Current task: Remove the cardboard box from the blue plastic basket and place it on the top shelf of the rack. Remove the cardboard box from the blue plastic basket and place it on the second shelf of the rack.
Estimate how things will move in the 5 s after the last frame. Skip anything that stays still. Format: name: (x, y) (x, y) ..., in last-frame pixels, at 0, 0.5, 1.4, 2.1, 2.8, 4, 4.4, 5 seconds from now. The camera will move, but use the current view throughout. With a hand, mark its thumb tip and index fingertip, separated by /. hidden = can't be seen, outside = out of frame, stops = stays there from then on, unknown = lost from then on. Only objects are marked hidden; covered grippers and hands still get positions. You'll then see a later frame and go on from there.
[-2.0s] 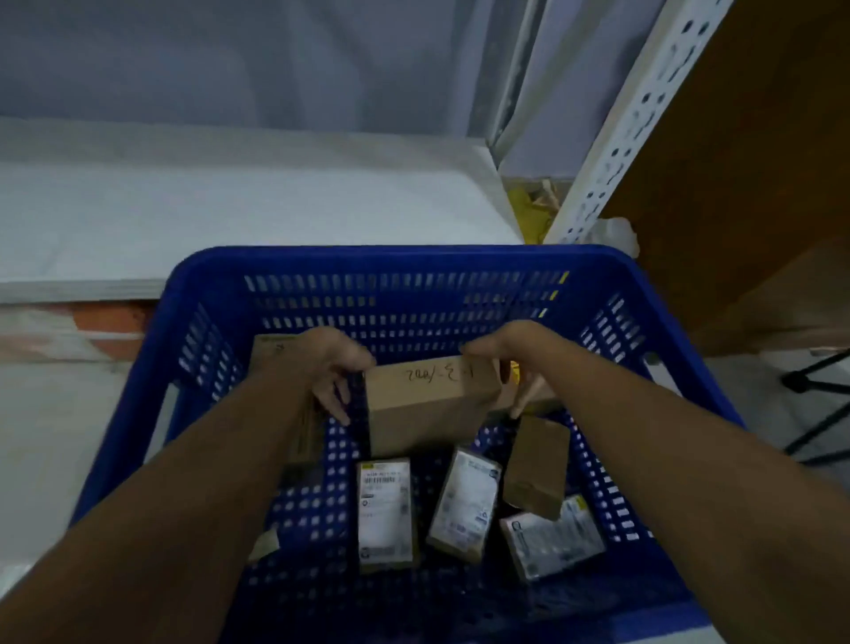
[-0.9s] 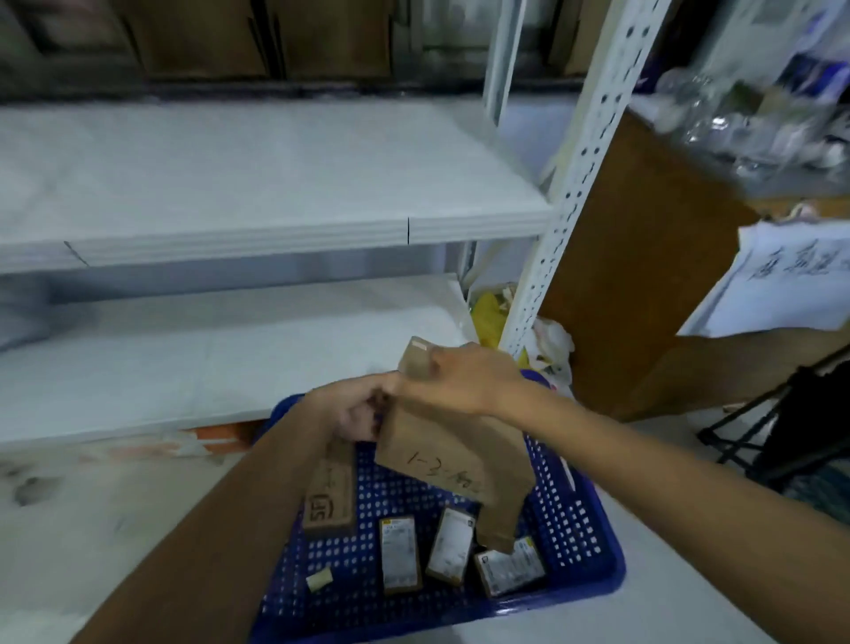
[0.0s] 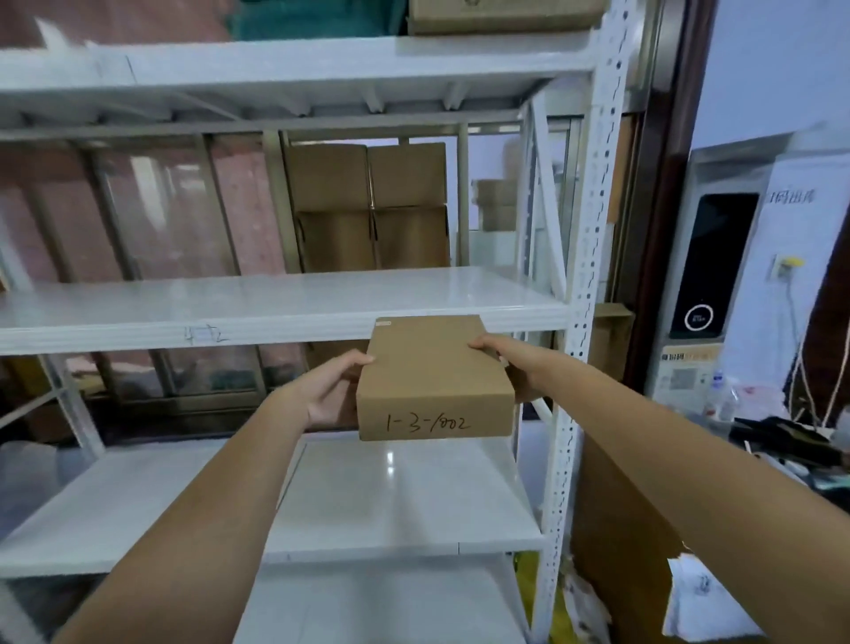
flat cardboard box marked 1-3-1002: (433, 377) (209, 375) outside outside outside outside hidden hidden
left hand: (382, 365)/(389, 375) (130, 335)/(171, 357) outside outside outside outside/(21, 231) (132, 368)/(162, 344) (375, 502)/(386, 466)
right hand: (462, 346)/(470, 368) (280, 321)/(304, 344) outside outside outside (36, 252)/(78, 219) (144, 401)/(210, 355) (405, 556)/(461, 509)

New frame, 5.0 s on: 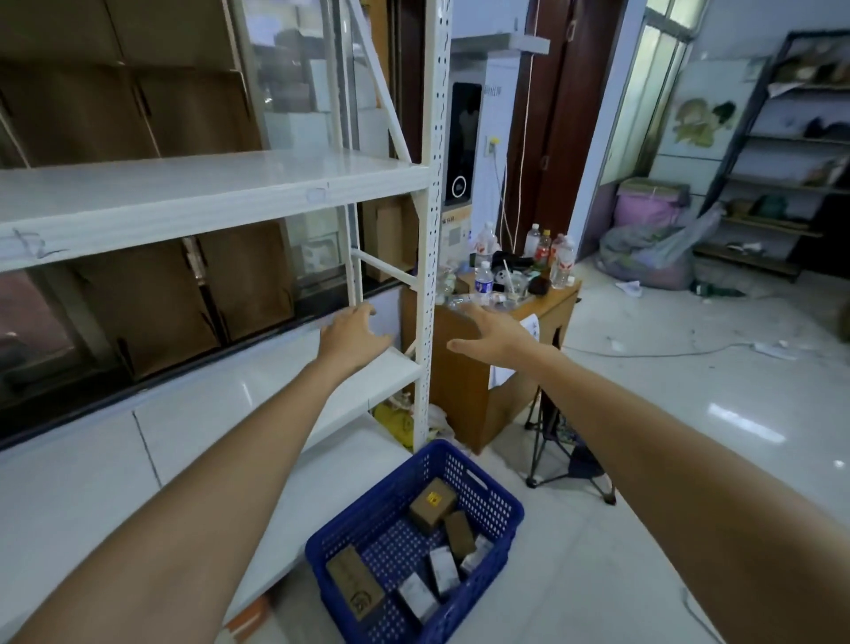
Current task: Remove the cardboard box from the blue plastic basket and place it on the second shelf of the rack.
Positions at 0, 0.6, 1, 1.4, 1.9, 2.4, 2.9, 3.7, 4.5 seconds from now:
SF cardboard box marked 3-4-3014: (355, 582) (355, 582) (355, 582) (355, 582) (355, 582) (366, 580) (400, 522) (426, 304) (380, 92)
left hand: (395, 334)/(378, 313) (421, 363)/(402, 354) (407, 440)/(386, 441) (381, 511)/(360, 519) (382, 564)/(349, 581) (388, 574)/(352, 580) (401, 555)/(378, 510) (433, 310)/(389, 261) (339, 30)/(337, 73)
right hand: (450, 344)/(461, 306) (473, 362)/(470, 341) (446, 402)/(436, 385) (414, 473)/(406, 455) (388, 557)/(379, 535) (396, 557)/(388, 537) (396, 486)/(405, 477) (436, 269)/(439, 303) (426, 56)/(418, 79)

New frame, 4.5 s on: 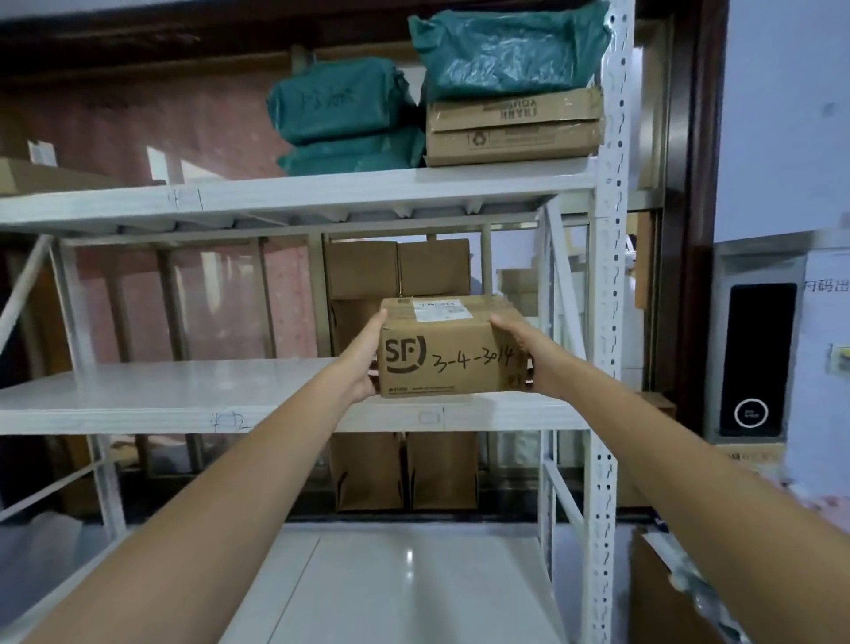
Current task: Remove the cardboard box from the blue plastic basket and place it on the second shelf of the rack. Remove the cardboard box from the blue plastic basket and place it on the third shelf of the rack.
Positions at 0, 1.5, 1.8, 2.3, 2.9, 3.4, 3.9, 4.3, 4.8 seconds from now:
SF cardboard box marked 3-4-3014: (452, 347) (420, 373) stops
left hand: (391, 309)/(406, 334) (372, 418)/(373, 434) (411, 531)/(417, 555) outside outside outside outside outside (487, 574)/(487, 594)
right hand: (492, 318)/(493, 336) (488, 421)/(501, 422) (500, 542)/(512, 544) outside outside outside outside outside (481, 613)/(478, 619)

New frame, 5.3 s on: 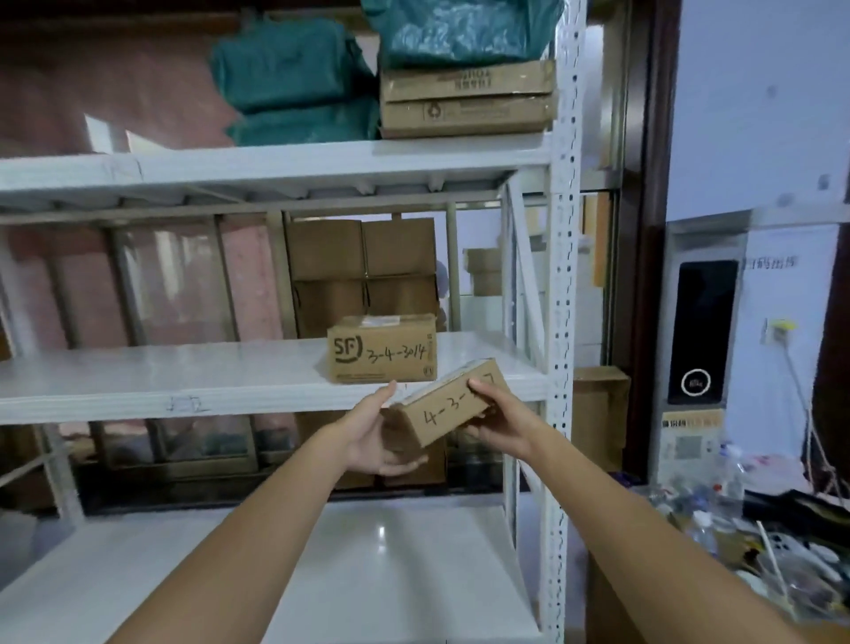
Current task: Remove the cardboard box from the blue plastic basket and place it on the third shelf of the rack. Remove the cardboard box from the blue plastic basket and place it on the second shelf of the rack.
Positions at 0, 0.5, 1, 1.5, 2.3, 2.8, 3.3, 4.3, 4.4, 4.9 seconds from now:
small labelled cardboard box marked 4-3-3007: (449, 404) (332, 411) (102, 449) (11, 524) (187, 580) (214, 603) (227, 614) stops
left hand: (402, 387)/(420, 419) (305, 386)/(305, 409) (97, 422)/(104, 436) (31, 506)/(53, 508) (175, 595)/(184, 590) (196, 620)/(198, 615) (187, 580)/(192, 577) (347, 630)/(355, 618) outside/(373, 633) outside
right hand: (463, 389)/(455, 385) (379, 386)/(374, 382) (189, 430)/(191, 430) (117, 502)/(148, 489) (233, 610)/(251, 597) (249, 621)/(263, 612) (257, 594)/(283, 585) outside outside outside

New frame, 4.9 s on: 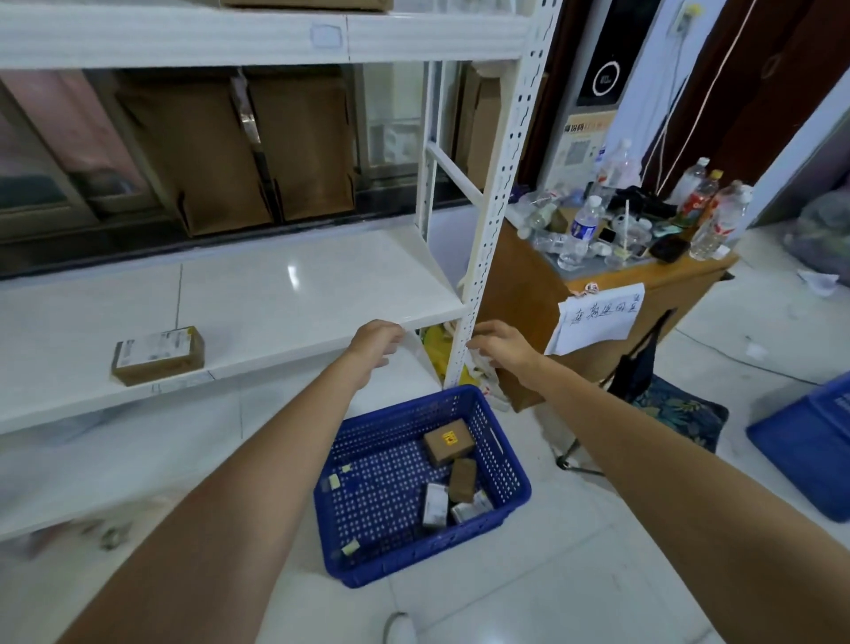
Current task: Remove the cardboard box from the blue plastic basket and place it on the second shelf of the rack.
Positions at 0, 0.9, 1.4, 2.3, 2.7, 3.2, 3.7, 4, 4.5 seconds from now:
cardboard box with yellow fragile stickers: (449, 442) (449, 442) (449, 442) (437, 442) (447, 417) (471, 317) (487, 205) (509, 154) (505, 171)
left hand: (403, 331)/(402, 332) (438, 378)/(436, 384) (437, 437)/(434, 442) (415, 442)/(416, 447) (421, 412)/(415, 419) (440, 297)/(442, 308) (437, 151)/(432, 205) (443, 123)/(454, 167) (443, 154)/(444, 184)
right hand: (465, 342)/(471, 332) (489, 376)/(489, 372) (467, 428)/(469, 430) (448, 423)/(454, 425) (457, 389)/(459, 400) (498, 273)/(494, 312) (547, 132)/(525, 222) (581, 62)/(537, 166) (551, 114)/(538, 151)

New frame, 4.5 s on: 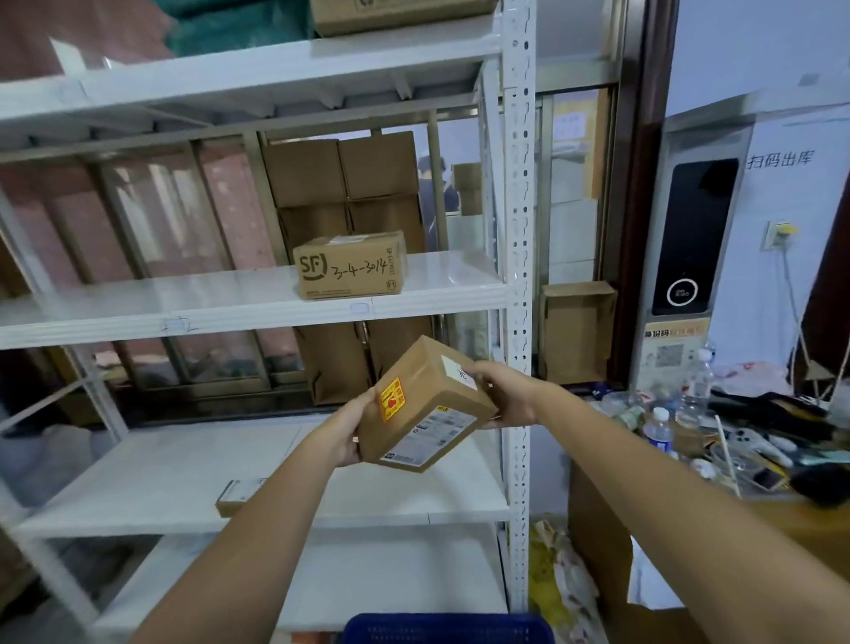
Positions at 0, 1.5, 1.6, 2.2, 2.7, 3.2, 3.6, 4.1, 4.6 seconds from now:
cardboard box with yellow fragile stickers: (425, 404) (388, 389) (389, 395) (360, 381) (361, 380) (184, 346) (54, 306) (91, 272) (109, 283)
left hand: (382, 389)/(390, 407) (353, 337)/(373, 363) (358, 332)/(373, 357) (387, 341)/(372, 333) (337, 346)/(358, 394) (175, 306)/(206, 338) (59, 255)/(121, 286) (112, 243)/(137, 262) (132, 259)/(163, 275)
right hand: (458, 366)/(456, 390) (432, 375)/(433, 394) (422, 376)/(424, 400) (430, 340)/(377, 372) (402, 363)/(382, 368) (244, 304)/(243, 326) (117, 267)/(130, 285) (130, 239)/(132, 260) (157, 263)/(158, 279)

